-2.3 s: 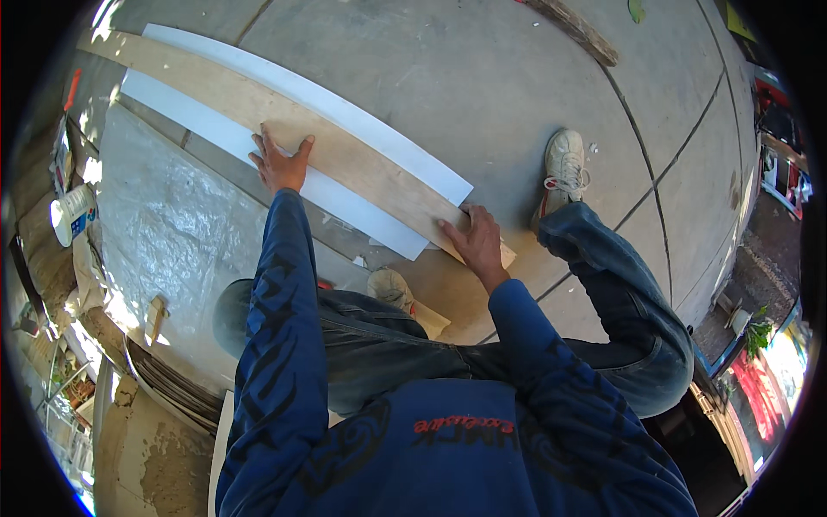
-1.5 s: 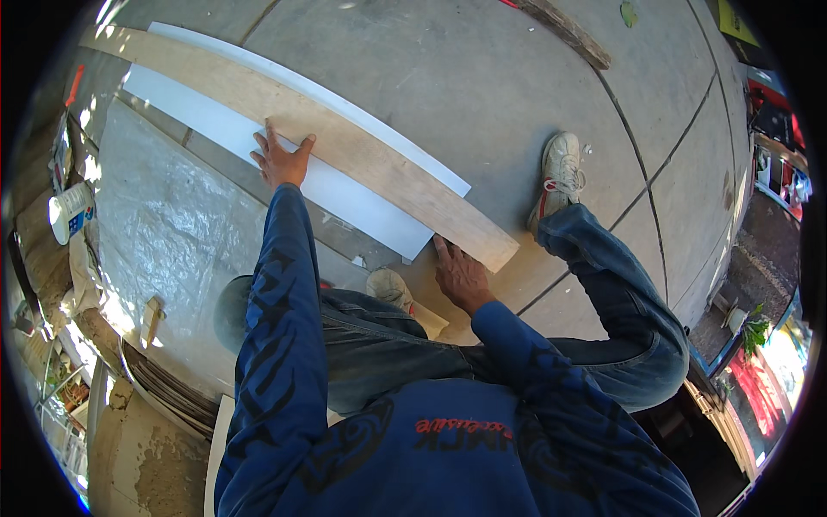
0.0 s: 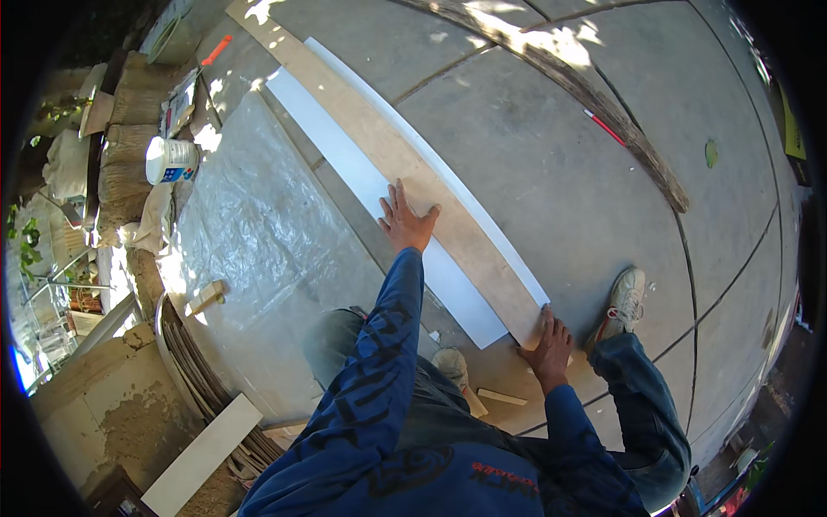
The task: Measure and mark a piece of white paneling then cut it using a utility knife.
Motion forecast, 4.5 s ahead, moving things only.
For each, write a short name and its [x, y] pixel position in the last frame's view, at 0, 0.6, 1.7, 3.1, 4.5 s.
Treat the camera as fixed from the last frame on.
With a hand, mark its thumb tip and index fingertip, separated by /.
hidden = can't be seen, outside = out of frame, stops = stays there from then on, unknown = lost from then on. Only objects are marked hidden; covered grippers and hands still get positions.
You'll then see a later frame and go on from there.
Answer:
long light wooden plank: [403, 168] [406, 174] [404, 174] [426, 205] [414, 188]
right hand: [521, 348]/[549, 304] [531, 361]/[551, 320] [526, 353]/[546, 312] [518, 356]/[539, 315] [515, 354]/[536, 316]

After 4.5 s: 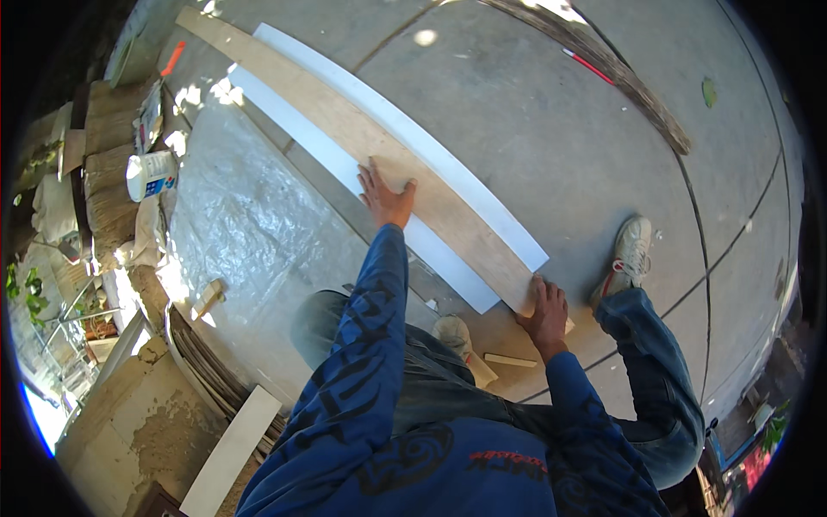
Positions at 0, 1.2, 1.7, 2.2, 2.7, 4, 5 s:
long light wooden plank: [385, 155] [372, 147] [387, 164] [390, 165] [373, 149] [375, 148] [368, 136]
right hand: [516, 315]/[533, 274] [519, 318]/[535, 277] [515, 317]/[532, 275] [516, 316]/[533, 276] [518, 316]/[535, 276] [519, 315]/[534, 277] [460, 237]/[444, 212]

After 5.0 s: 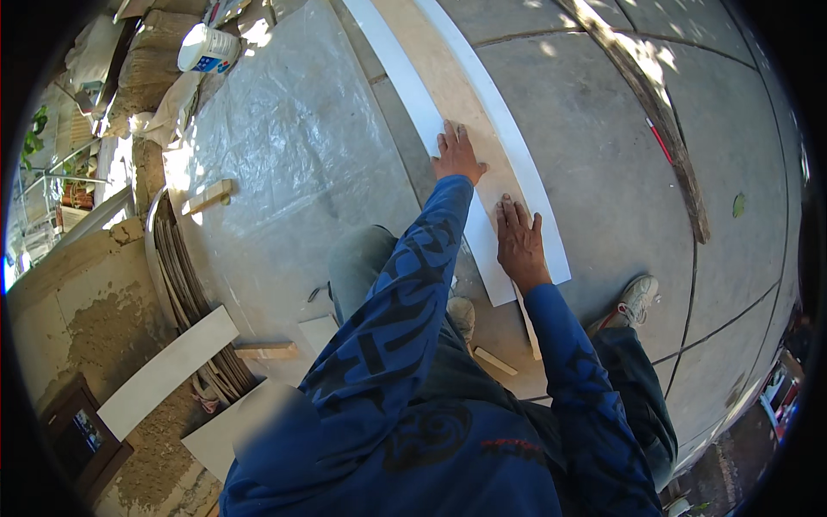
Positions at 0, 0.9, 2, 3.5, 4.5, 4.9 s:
red marker with white end: [660, 142] [660, 142] [660, 142] [648, 131] outside outside
left hand: [482, 164]/[453, 126] [393, 272]/[387, 270] [443, 75]/[429, 56] [445, 89]/[429, 69] [458, 100]/[441, 80] unknown
right hand: [506, 231]/[500, 204] [506, 229]/[500, 208] [600, 265]/[602, 243] [644, 122]/[647, 124] outside outside

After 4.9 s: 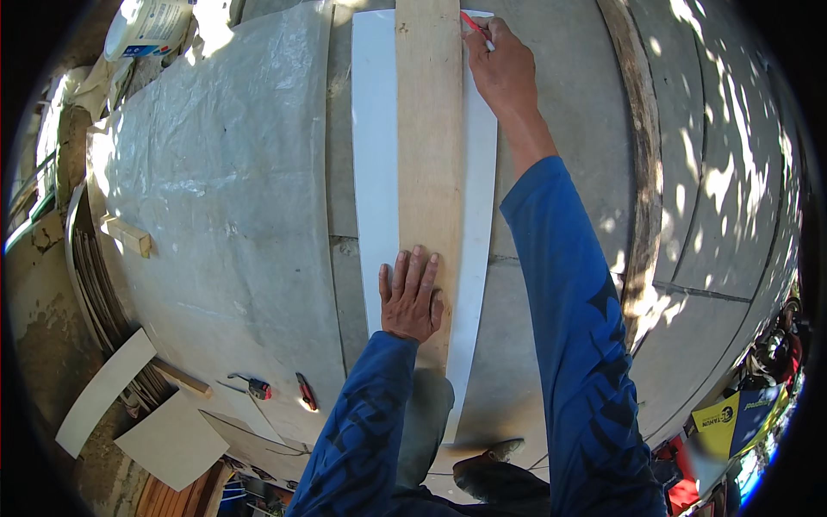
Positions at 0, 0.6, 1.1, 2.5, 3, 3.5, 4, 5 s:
red marker with white end: [477, 28] [473, 185] [459, 349] [442, 459] [441, 443] [442, 441] [471, 325] [504, 15]
right hand: [472, 32]/[480, 25] [471, 194]/[476, 180] [458, 359]/[462, 344] [445, 462]/[446, 457] [441, 446]/[443, 442] [441, 441]/[443, 442] [467, 326]/[472, 329] outside

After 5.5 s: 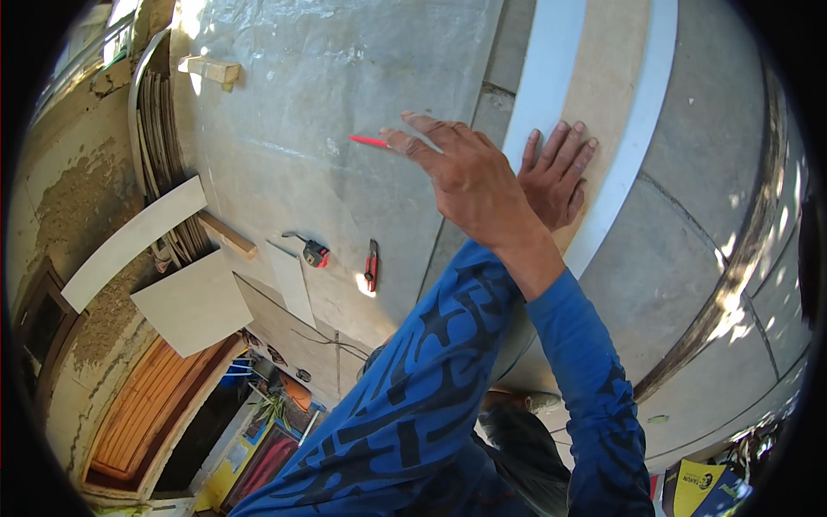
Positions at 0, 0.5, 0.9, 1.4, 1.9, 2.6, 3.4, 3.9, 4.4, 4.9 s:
red marker with white end: [381, 142] [370, 81] stops
red utility knife: [372, 265] hidden hidden hidden [544, 377] [676, 239] [690, 252] [688, 247] stops
left hand: [579, 186]/[592, 144] [583, 161]/[594, 121] [577, 148]/[589, 110] [581, 160]/[590, 119] [573, 165]/[582, 126] [561, 175]/[567, 132] [560, 186]/[559, 144] [561, 182]/[562, 140] [563, 182]/[569, 142] [599, 78]/[604, 41]
right hand: [435, 157]/[402, 140] [443, 303]/[440, 298] [348, 269]/[346, 266] [406, 318]/[413, 301] [527, 372]/[542, 364] [650, 228]/[650, 242] [651, 239]/[648, 253] [654, 234]/[651, 245] [659, 233]/[657, 247] [666, 229]/[662, 241]

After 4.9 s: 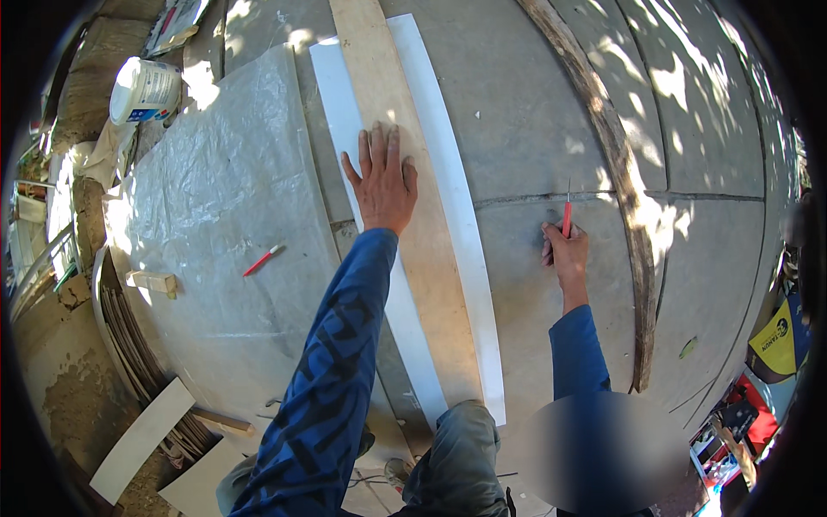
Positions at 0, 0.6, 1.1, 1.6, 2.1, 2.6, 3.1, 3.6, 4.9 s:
red utility knife: [567, 217] [567, 219] [412, 32] [401, 35] [415, 59] [443, 168] [426, 44] [431, 74] [423, 58]
left hand: [408, 161]/[395, 130] [404, 140]/[394, 108] unknown
right hand: [546, 222]/[550, 233] [550, 213]/[555, 227] [409, 50]/[423, 41] [396, 47]/[411, 41] [411, 74]/[426, 70] [439, 182]/[451, 177] [409, 30]/[424, 37] [404, 36]/[418, 40] [405, 35]/[417, 38]

